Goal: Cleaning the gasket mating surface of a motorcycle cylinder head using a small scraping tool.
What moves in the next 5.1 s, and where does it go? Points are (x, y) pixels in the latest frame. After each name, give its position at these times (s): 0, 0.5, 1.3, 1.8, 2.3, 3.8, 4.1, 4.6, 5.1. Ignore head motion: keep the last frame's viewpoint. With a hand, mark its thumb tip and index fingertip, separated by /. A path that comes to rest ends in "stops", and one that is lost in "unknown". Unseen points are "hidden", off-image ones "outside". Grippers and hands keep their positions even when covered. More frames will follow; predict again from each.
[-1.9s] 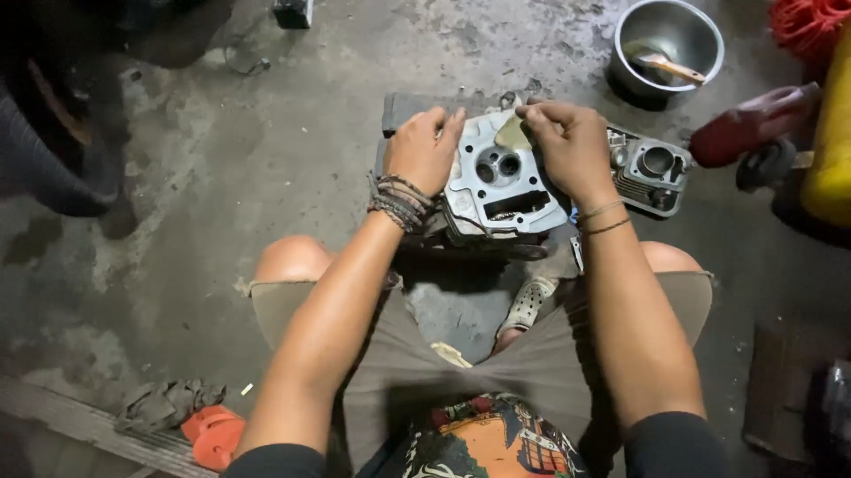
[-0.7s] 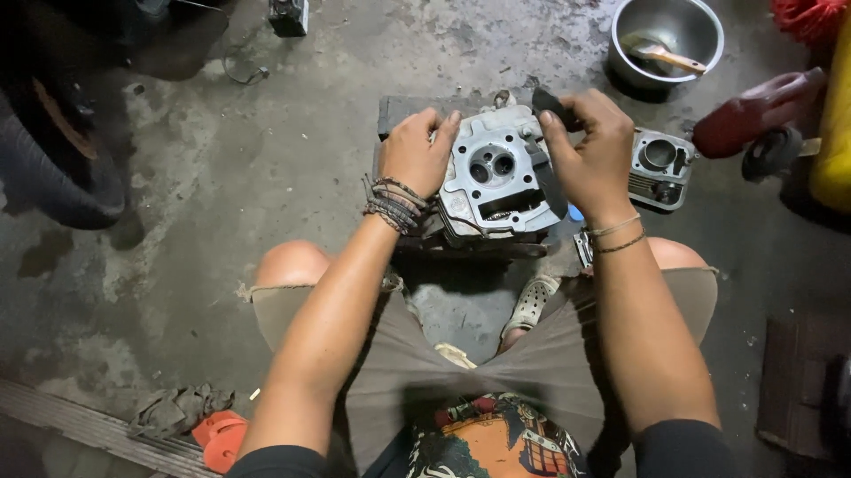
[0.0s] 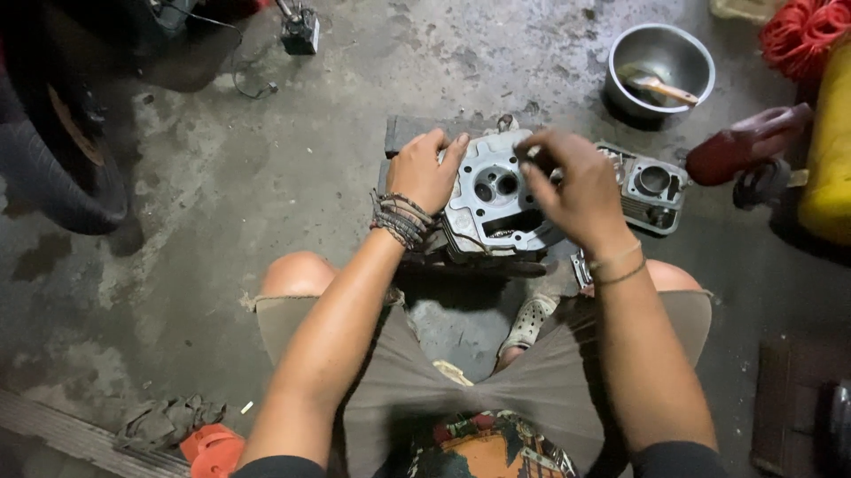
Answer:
small piece of sandpaper: (537, 157) hidden hidden hidden hidden hidden hidden (493, 191) (496, 204)
right hand: (526, 168)/(522, 148) (503, 226)/(490, 205) (483, 220)/(501, 166) (483, 211)/(496, 164) (476, 212)/(496, 169) (488, 227)/(496, 178) (491, 221)/(500, 176) (494, 227)/(504, 177) (502, 234)/(514, 176)

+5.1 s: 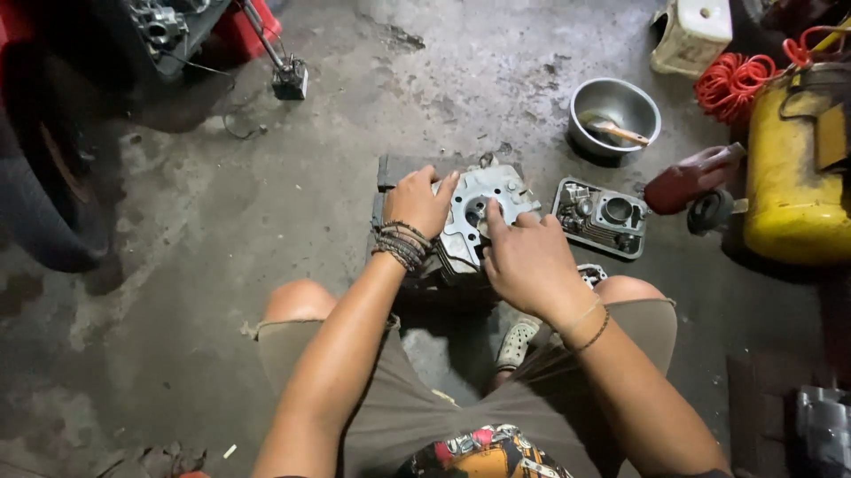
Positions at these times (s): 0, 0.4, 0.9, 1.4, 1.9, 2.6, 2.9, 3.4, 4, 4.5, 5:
right hand: (491, 252)/(497, 201) (495, 247)/(500, 187) (485, 248)/(487, 196) (471, 246)/(483, 197) (480, 253)/(478, 202) (466, 268)/(475, 219) (464, 262)/(482, 204) (456, 270)/(472, 204) (452, 256)/(481, 194) (456, 259)/(487, 198) (477, 249)/(485, 219)

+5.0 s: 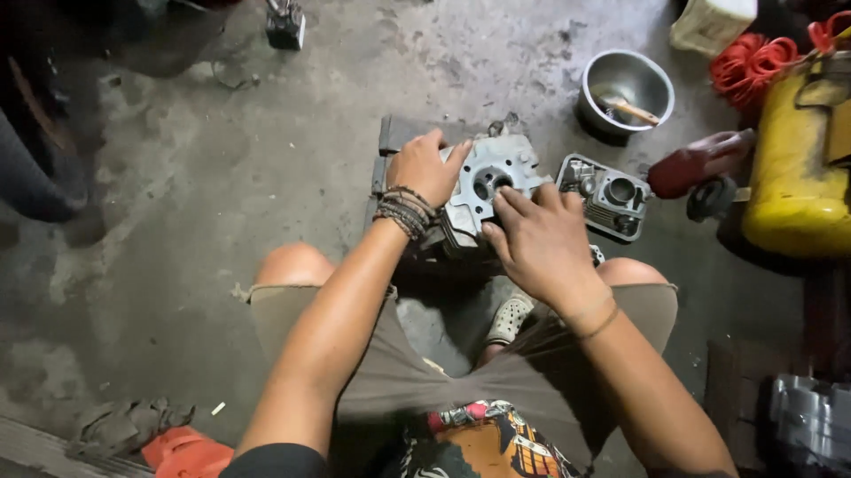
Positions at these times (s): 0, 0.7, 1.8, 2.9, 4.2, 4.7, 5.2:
small piece of sandpaper: hidden hidden hidden (565, 168) (507, 187) (511, 181) (509, 176)
left hand: (465, 145)/(443, 156) (471, 143)/(448, 151) (469, 147)/(449, 157) (462, 152)/(439, 163) (470, 161)/(438, 168) stops
right hand: (486, 229)/(495, 198) (484, 213)/(488, 197) (477, 218)/(495, 180) (571, 181)/(588, 152) (488, 216)/(499, 193) (487, 214)/(502, 180) (482, 214)/(499, 177)

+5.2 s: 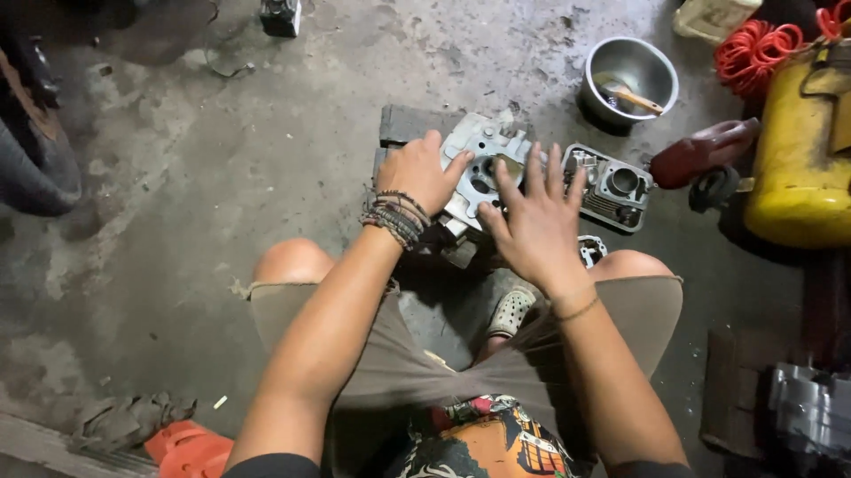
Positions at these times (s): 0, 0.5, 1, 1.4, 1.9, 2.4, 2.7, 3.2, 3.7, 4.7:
small piece of sandpaper: (508, 167) (503, 172) (506, 178) (508, 185) (506, 179) (505, 177) (505, 178) (503, 174) (503, 184) (500, 190)
right hand: (480, 207)/(497, 169) (481, 204)/(495, 172) (484, 210)/(496, 179) (495, 211)/(499, 187) (492, 200)/(495, 178) (483, 203)/(493, 178) (481, 208)/(493, 179) (484, 202)/(493, 175) (484, 207)/(492, 186) (492, 210)/(497, 187)

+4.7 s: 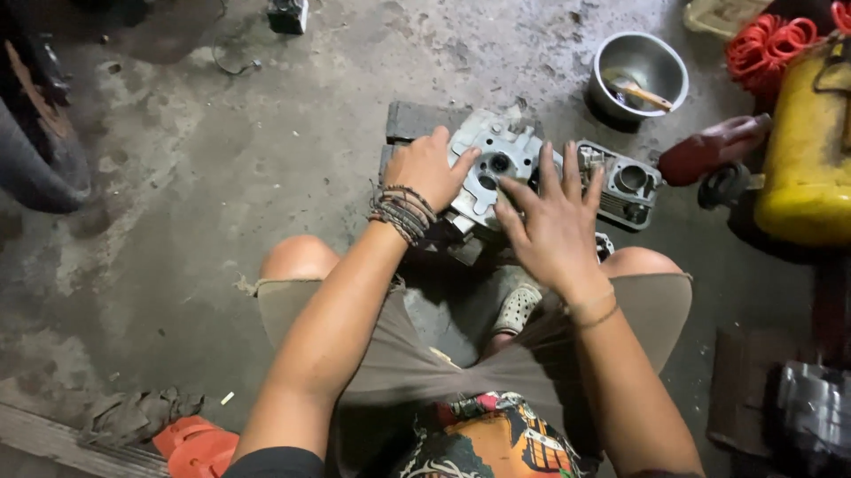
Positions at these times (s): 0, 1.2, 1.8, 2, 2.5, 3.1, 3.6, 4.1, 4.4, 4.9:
right hand: (499, 207)/(504, 184) (505, 192)/(499, 171) (508, 191)/(503, 168) (493, 198)/(491, 184) (498, 195)/(498, 171) (491, 199)/(501, 169) (485, 201)/(496, 181) (497, 200)/(504, 171) (501, 192)/(504, 169) (489, 206)/(495, 183)

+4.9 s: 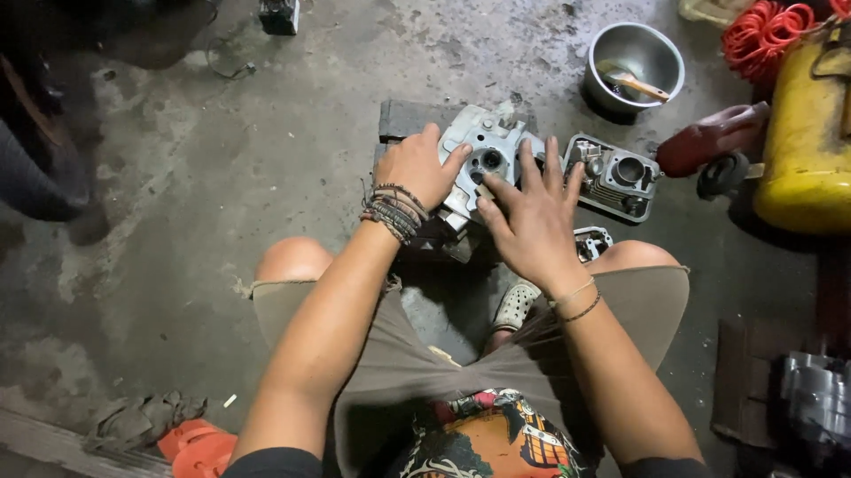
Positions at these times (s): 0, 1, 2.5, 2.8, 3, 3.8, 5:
small piece of sandpaper: (485, 187) (534, 161) (486, 181) (487, 176) (484, 184) (488, 183) (485, 176)
right hand: (481, 203)/(487, 180) (544, 181)/(527, 156) (486, 198)/(490, 177) (482, 195)/(487, 169) (484, 196)/(489, 176) (490, 200)/(492, 179) (496, 163)/(518, 121)

